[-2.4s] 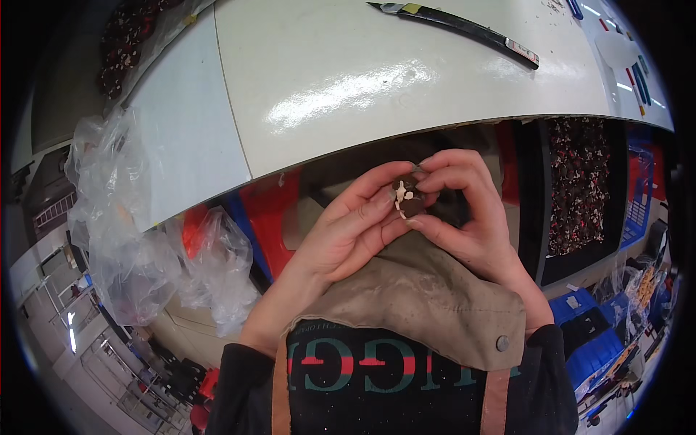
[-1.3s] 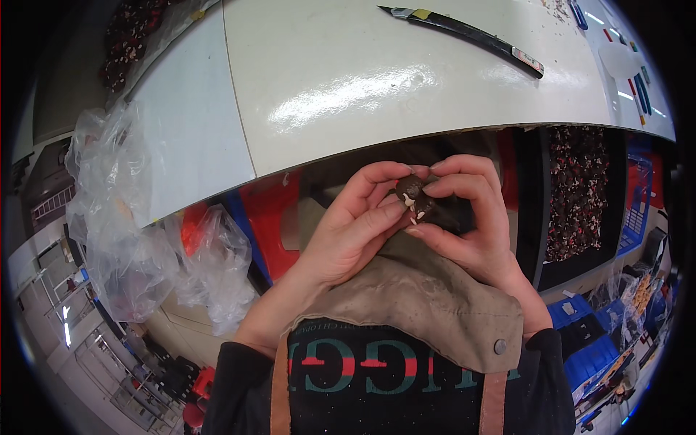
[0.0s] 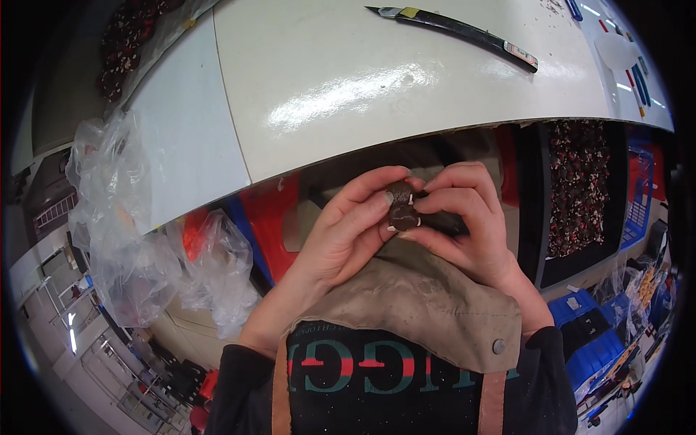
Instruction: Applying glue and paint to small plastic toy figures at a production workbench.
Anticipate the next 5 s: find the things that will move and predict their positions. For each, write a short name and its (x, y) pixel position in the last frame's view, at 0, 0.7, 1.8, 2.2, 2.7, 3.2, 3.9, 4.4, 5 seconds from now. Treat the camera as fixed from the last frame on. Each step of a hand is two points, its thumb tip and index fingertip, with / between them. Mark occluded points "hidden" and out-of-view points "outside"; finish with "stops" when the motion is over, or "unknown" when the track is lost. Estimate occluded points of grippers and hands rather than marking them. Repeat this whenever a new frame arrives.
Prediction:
small brown doll figure: (401, 208) (395, 212) (465, 158) (324, 188) (298, 163) (294, 174) (296, 178) (301, 179) (308, 182)
white glue bottle with blue nozzle: (617, 51) (617, 51) (617, 51) (624, 54) (563, 202) (474, 235) (474, 236) (485, 246) (490, 238)
left hand: (380, 198)/(399, 168) (374, 200)/(395, 176) (461, 177)/(469, 115) (306, 194)/(344, 152) (273, 172)/(323, 138) (280, 194)/(312, 147) (285, 198)/(312, 150) unknown
right hand: (408, 234)/(424, 204) (406, 232)/(413, 216) unknown

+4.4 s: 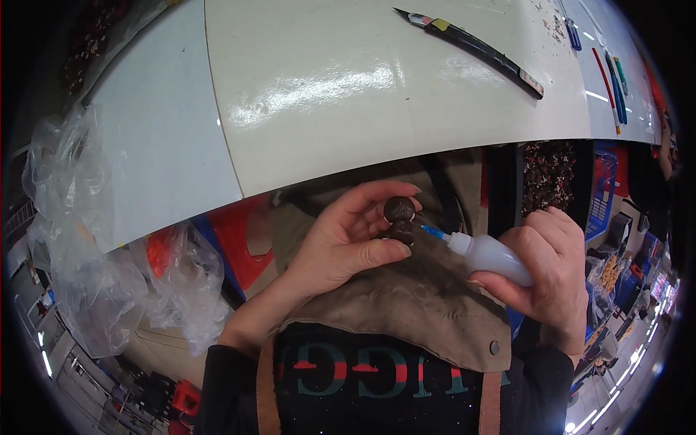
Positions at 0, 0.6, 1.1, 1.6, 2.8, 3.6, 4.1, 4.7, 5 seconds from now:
small brown doll figure: (392, 224) (402, 228) (579, 237) (525, 222) (637, 210) (644, 158) (643, 167) (648, 176) (648, 178)
white glue bottle with blue nozzle: (493, 259) (496, 250) (614, 113) (613, 75) stops

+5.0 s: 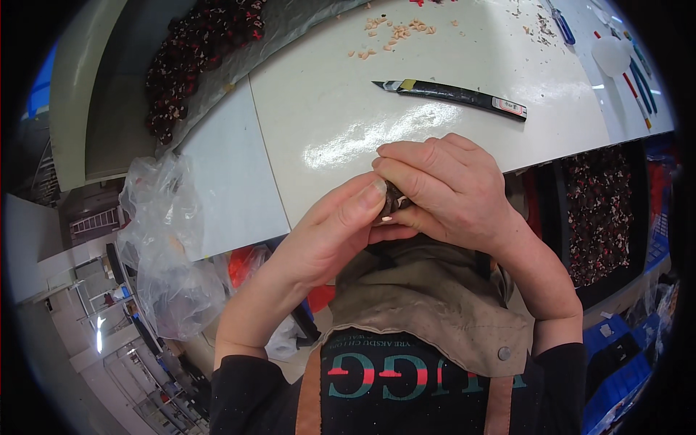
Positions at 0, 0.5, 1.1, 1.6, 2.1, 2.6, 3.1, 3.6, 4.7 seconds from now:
small brown doll figure: (393, 199) (389, 201) (388, 194) (379, 192) (367, 186) (360, 189) (369, 253) (379, 258) (329, 320)
left hand: (373, 180)/(413, 175) (370, 180)/(411, 177) (366, 171)/(409, 168) (352, 169)/(403, 171) unknown
right hand: (398, 210)/(386, 165) (397, 212)/(383, 166) (395, 205)/(380, 157) (379, 208)/(367, 151) (371, 200)/(355, 145) (366, 201)/(348, 151) (366, 253)/(355, 215) (379, 268)/(370, 237) (329, 316)/(330, 316)

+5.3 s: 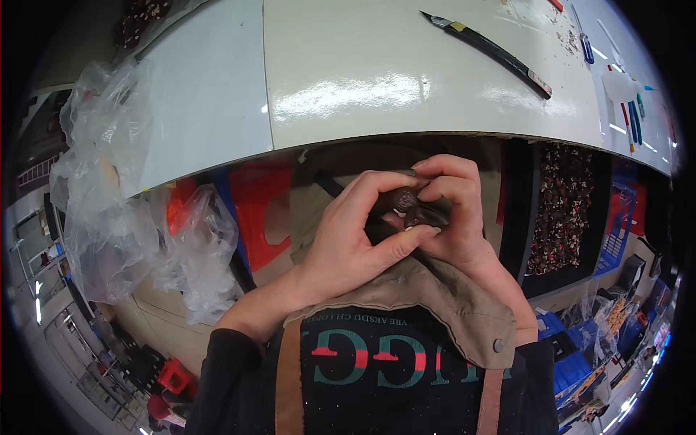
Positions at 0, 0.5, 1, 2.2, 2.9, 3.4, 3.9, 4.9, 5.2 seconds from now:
small brown doll figure: (408, 208) (415, 149) (485, 183) (620, 198) hidden hidden hidden hidden hidden
left hand: (422, 235)/(412, 183) (435, 173)/(414, 126) (503, 210)/(484, 164) (579, 192)/(577, 171) unknown
right hand: (391, 218)/(427, 191) (395, 168)/(429, 129) (466, 197)/(502, 168) (617, 199)/(619, 193) unknown

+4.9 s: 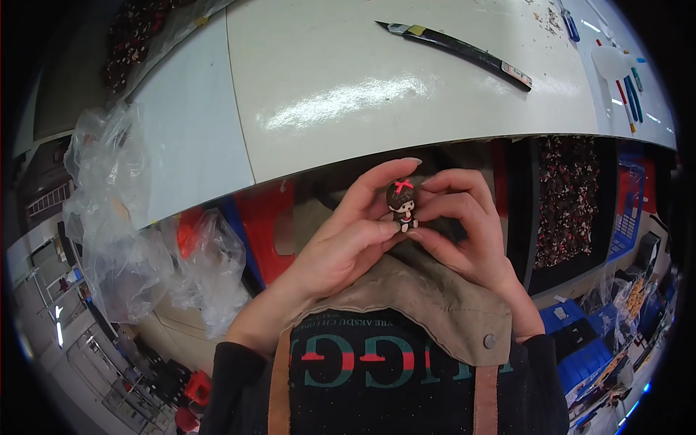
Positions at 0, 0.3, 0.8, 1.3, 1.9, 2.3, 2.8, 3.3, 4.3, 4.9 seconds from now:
small brown doll figure: (402, 204) (409, 210) (418, 211) (419, 210) (417, 202) (420, 198) (435, 183) (448, 182) (439, 190) (436, 188)
left hand: (392, 224)/(408, 160) (398, 213)/(410, 172) (417, 223)/(421, 173) (417, 225)/(423, 177) (417, 217)/(421, 169) (423, 210)/(423, 166) (432, 191)/(433, 149) (438, 178)/(439, 141) (425, 180)/(434, 150) (423, 179)/(432, 149)
right hand: (415, 231)/(422, 208) (423, 234)/(431, 216) (427, 233)/(436, 215) (430, 228)/(437, 214) (427, 221)/(433, 210) (434, 215)/(435, 207) (444, 207)/(456, 191) (449, 206)/(468, 188) (441, 212)/(459, 197) (443, 210)/(458, 193)

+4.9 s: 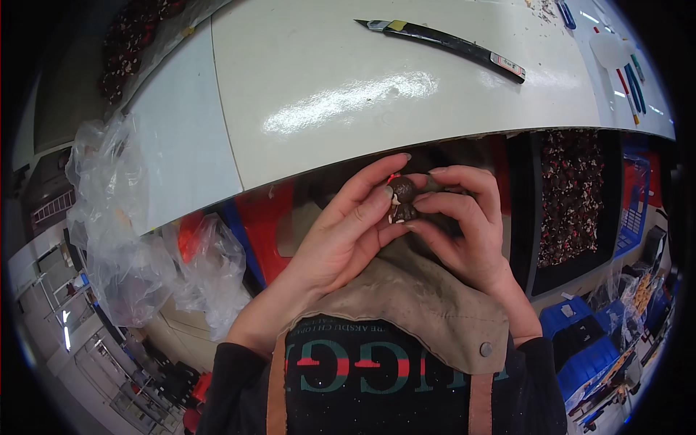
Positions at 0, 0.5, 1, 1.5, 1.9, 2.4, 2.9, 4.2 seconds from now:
small brown doll figure: (401, 199) (393, 198) (402, 202) (400, 209) (396, 209) (415, 208) (457, 204) (451, 217)
left hand: (383, 192)/(397, 156) (374, 189)/(394, 164) (383, 197)/(399, 166) (387, 213)/(401, 187) (385, 214)/(398, 190) (398, 193)/(420, 170) (463, 204)/(469, 177) (451, 227)/(456, 181)
right hand: (414, 222)/(425, 205) (406, 222)/(419, 202) (407, 227)/(424, 203) (406, 227)/(417, 211) (404, 225)/(420, 215) (419, 221)/(432, 183) (457, 214)/(477, 181) (453, 226)/(469, 192)

